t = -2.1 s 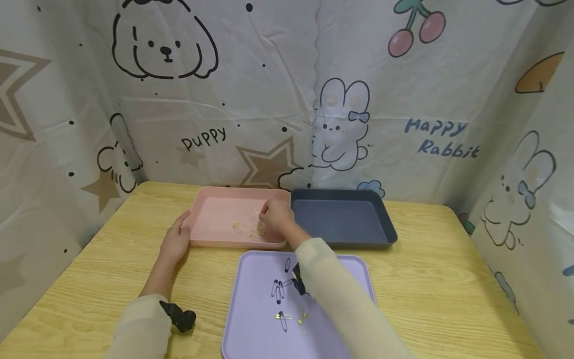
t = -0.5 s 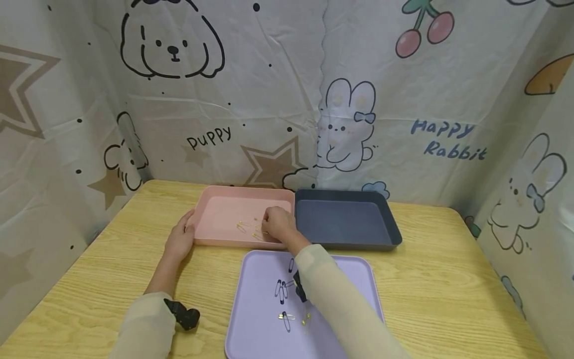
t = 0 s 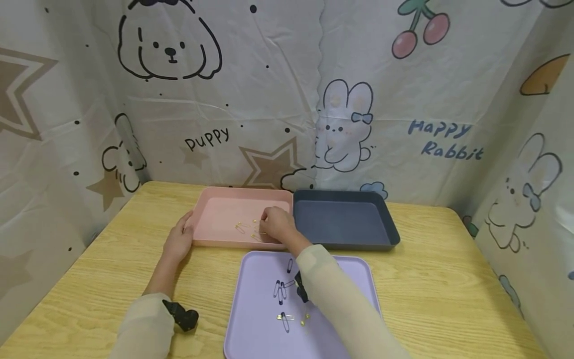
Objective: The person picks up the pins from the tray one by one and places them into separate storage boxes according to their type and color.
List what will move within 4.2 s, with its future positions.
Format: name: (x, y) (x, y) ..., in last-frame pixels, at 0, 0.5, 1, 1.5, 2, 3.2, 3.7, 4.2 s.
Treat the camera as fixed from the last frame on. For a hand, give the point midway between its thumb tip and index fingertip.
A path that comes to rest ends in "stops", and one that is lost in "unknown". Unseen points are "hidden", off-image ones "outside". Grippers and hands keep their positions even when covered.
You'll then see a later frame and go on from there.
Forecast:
gold safety pin: (307, 322) (307, 322) (307, 322) (307, 322) (307, 322) (306, 321) (304, 320) (310, 303)
right hand: (264, 221) (266, 221) (272, 227) (279, 235) (291, 251) (312, 316) (314, 316) (319, 301)

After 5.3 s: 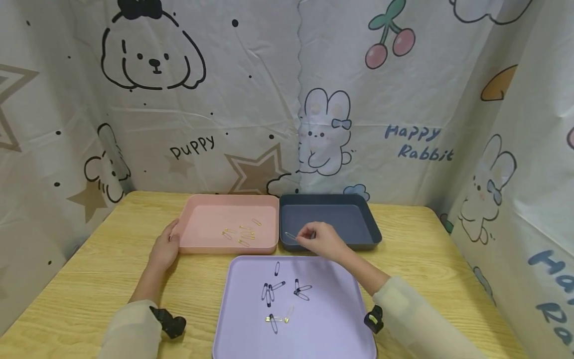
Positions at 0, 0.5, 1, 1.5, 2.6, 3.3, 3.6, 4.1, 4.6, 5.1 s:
gold safety pin: (291, 235) (276, 221) (263, 216) (256, 218) (256, 222) (257, 228) stops
right hand: (297, 239) (283, 222) (270, 218) (262, 219) (262, 223) (262, 226) (262, 223) (267, 225) (279, 240) (287, 277)

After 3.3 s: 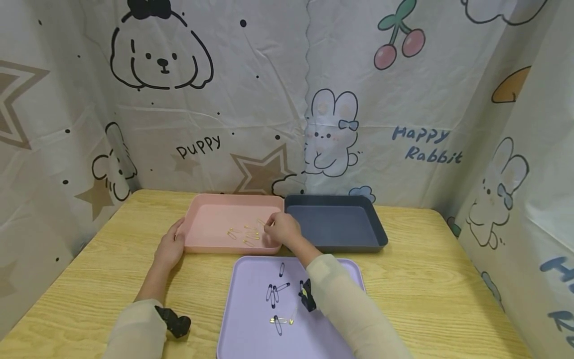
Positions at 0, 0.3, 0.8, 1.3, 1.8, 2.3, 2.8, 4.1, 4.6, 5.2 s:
gold safety pin: (294, 316) (294, 316) (294, 316) (294, 316) (294, 316) (294, 316) (292, 315) (301, 264) (292, 236) (285, 217)
right hand: (267, 226) (268, 224) (272, 226) (285, 241) (293, 278) (298, 306) (299, 308) (304, 257) (298, 238) (289, 220)

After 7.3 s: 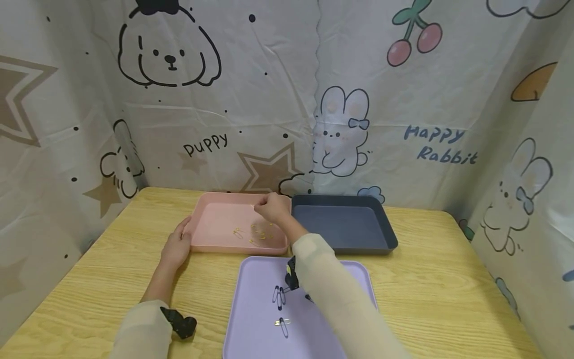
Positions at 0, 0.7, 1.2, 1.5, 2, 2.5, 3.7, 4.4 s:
gold safety pin: (253, 209) (250, 219) (247, 226) (253, 228) stops
right hand: (260, 210) (258, 218) (251, 220) (252, 219) (260, 225) (272, 237) (292, 301) (290, 314)

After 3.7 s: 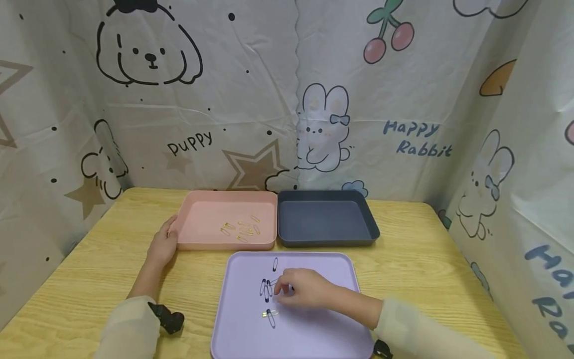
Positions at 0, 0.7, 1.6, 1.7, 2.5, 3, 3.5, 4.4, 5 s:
gold safety pin: (270, 313) (270, 314) (274, 291) (275, 288) (280, 266) (278, 254) (273, 235) (256, 213) (249, 203)
right hand: (278, 293) (276, 306) (283, 286) (284, 283) (287, 264) (285, 251) (279, 236) (263, 215) (257, 207)

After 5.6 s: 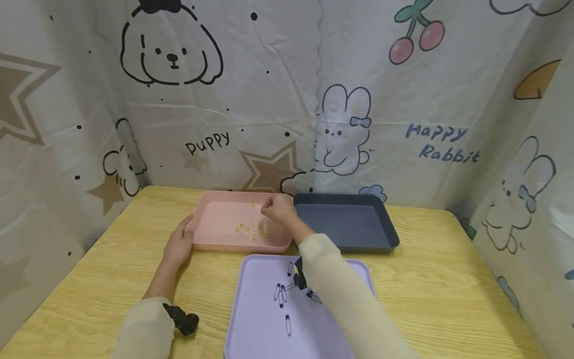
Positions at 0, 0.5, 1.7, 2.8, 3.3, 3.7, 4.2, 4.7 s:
gold safety pin: (257, 206) (256, 214) (258, 219) stops
right hand: (265, 211) (263, 217) (278, 203) (341, 202) (377, 206) (387, 220) stops

